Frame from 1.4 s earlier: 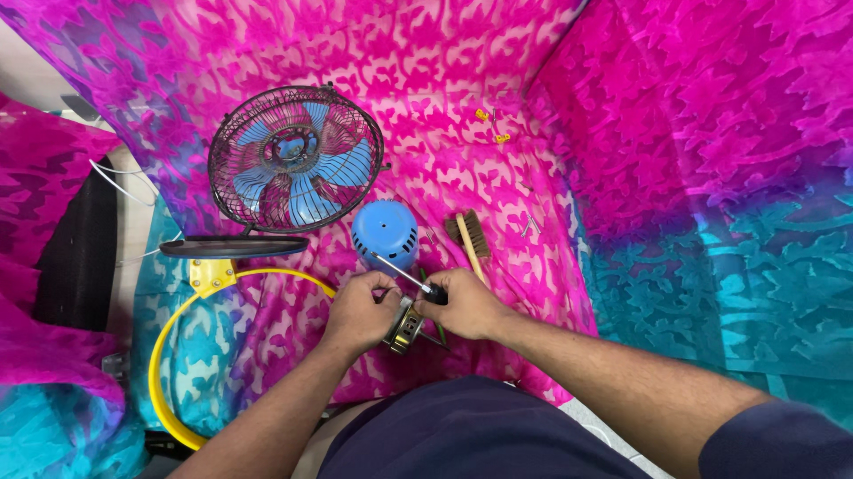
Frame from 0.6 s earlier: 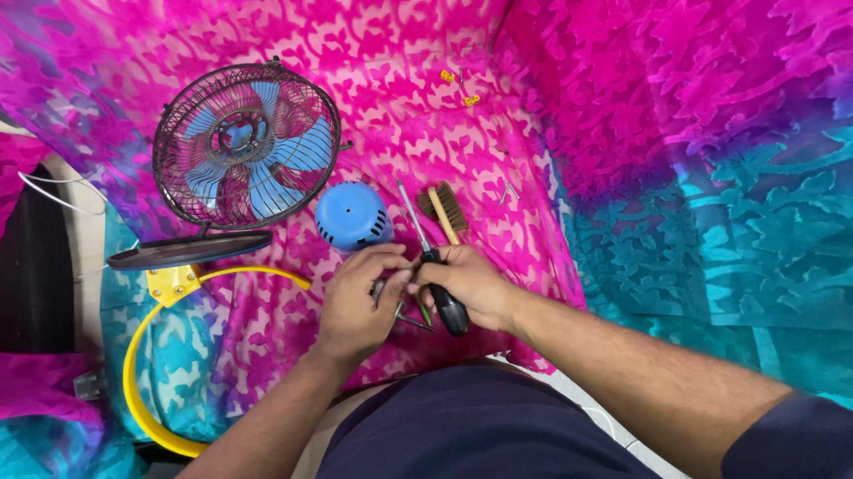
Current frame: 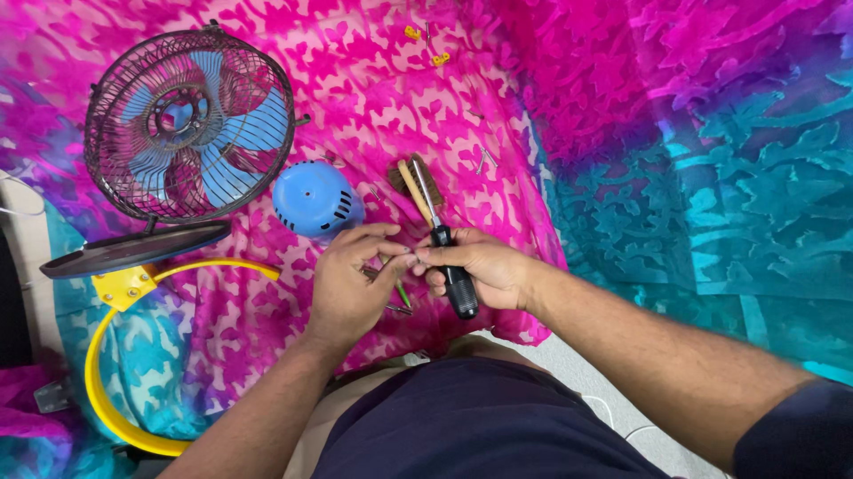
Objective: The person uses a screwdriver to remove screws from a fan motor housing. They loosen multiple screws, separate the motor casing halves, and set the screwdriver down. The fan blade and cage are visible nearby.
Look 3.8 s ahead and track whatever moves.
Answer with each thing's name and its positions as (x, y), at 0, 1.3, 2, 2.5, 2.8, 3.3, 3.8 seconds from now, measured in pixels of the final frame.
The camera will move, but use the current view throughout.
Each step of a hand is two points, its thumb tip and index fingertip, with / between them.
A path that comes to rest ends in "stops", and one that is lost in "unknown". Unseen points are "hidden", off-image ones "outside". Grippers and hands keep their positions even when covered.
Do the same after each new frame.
black-handled screwdriver: (443, 241) (452, 210) (416, 235) (413, 243) (411, 253) (421, 183) (430, 119)
metal fan motor: (375, 282) (357, 260) (372, 255) (372, 261) (370, 265) (353, 206) (325, 144)
left hand: (410, 261)/(405, 251) (376, 263)/(343, 233) (389, 272)/(362, 225) (387, 272)/(359, 229) (389, 273)/(365, 232) (371, 214)/(326, 166) (333, 169)/(239, 92)
right hand: (425, 252)/(421, 252) (437, 231)/(436, 230) (397, 248)/(398, 265) (397, 257)/(401, 273) (395, 267)/(393, 275) (394, 202)/(379, 202) (376, 152)/(362, 145)

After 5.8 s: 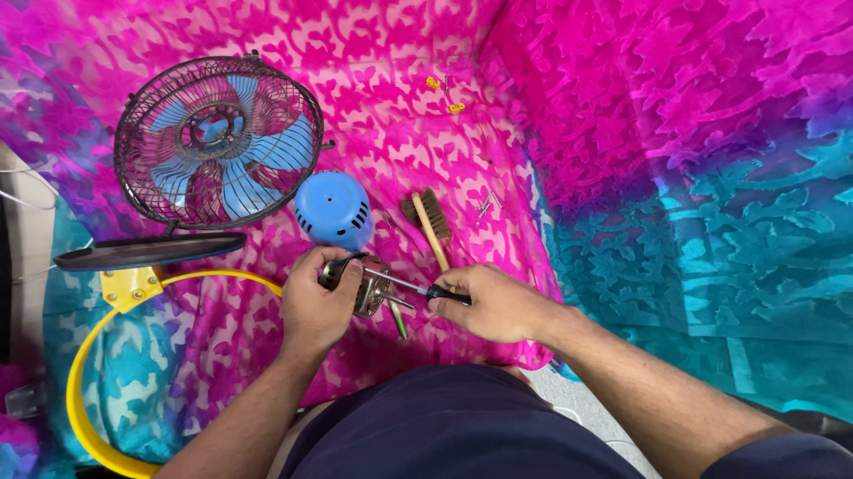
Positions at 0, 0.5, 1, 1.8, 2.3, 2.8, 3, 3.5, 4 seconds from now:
black-handled screwdriver: (428, 291) (427, 293) (427, 298) (426, 284) (428, 272) stops
right hand: (434, 308)/(437, 307) (434, 308)/(440, 311) (432, 305)/(442, 324) (428, 283)/(453, 304) (438, 284)/(456, 277) (441, 301)/(457, 280) (442, 280)/(461, 296) (443, 281)/(466, 294) (442, 290)/(467, 277)

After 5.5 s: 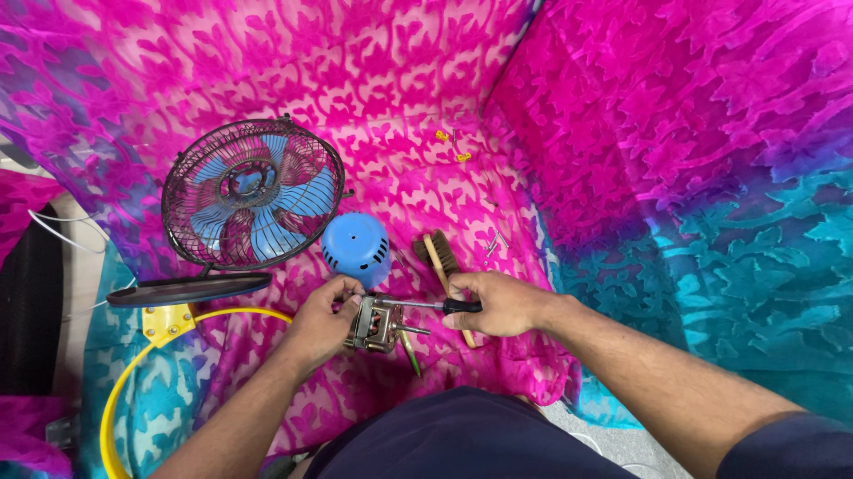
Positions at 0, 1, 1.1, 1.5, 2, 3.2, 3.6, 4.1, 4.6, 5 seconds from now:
right hand: (446, 323)/(461, 315) (449, 309)/(462, 315) (442, 315)/(456, 310) (449, 316)/(464, 300) (446, 298)/(475, 315) (447, 316)/(462, 304) (446, 316)/(464, 297) (438, 293)/(465, 307) (444, 301)/(463, 309) (447, 320)/(461, 303)

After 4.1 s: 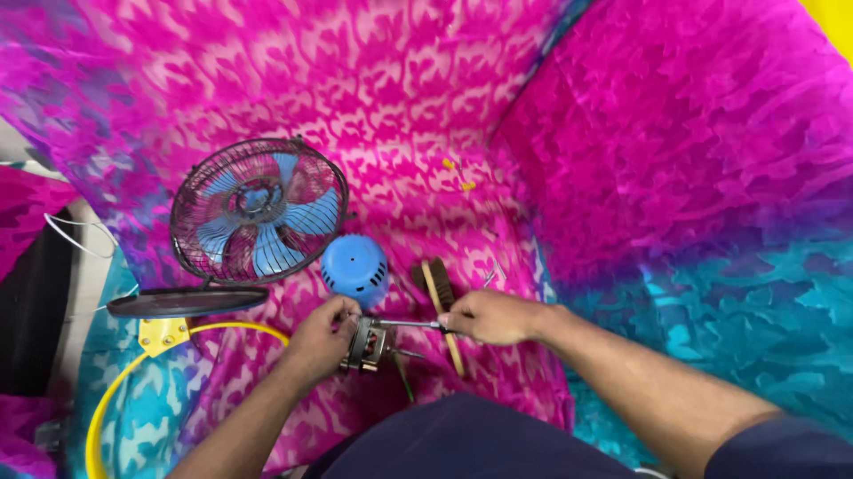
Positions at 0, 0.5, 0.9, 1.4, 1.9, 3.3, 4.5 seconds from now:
right hand: (438, 323)/(464, 338) (443, 332)/(462, 340) (445, 350)/(460, 334) (444, 350)/(458, 331) (443, 338)/(463, 342) (439, 330)/(458, 335) (441, 343)/(455, 327)

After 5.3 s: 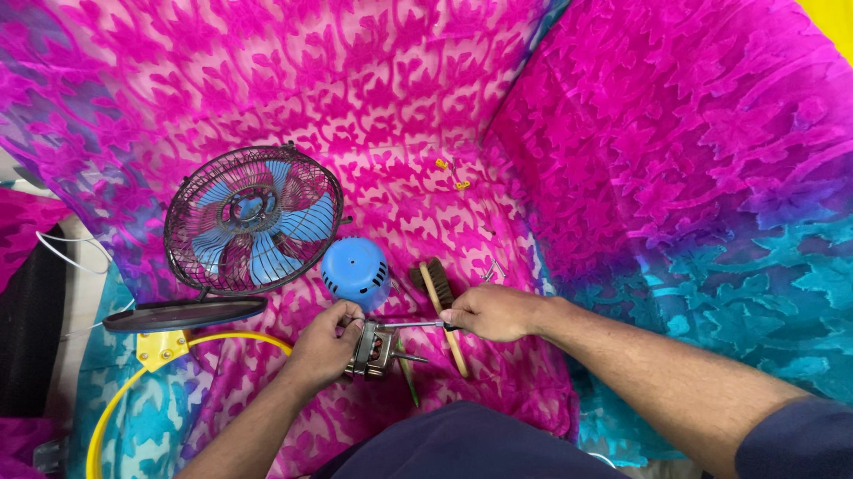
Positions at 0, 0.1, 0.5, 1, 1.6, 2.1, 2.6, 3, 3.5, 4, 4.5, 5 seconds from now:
right hand: (442, 320)/(460, 329) (445, 333)/(456, 321) (438, 318)/(452, 328) (443, 342)/(452, 321) (446, 342)/(457, 322) (445, 333)/(458, 330) (451, 334)/(463, 331) (447, 320)/(462, 329) (445, 320)/(466, 326) (446, 317)/(462, 321) (445, 320)/(462, 315) (442, 325)/(458, 320)

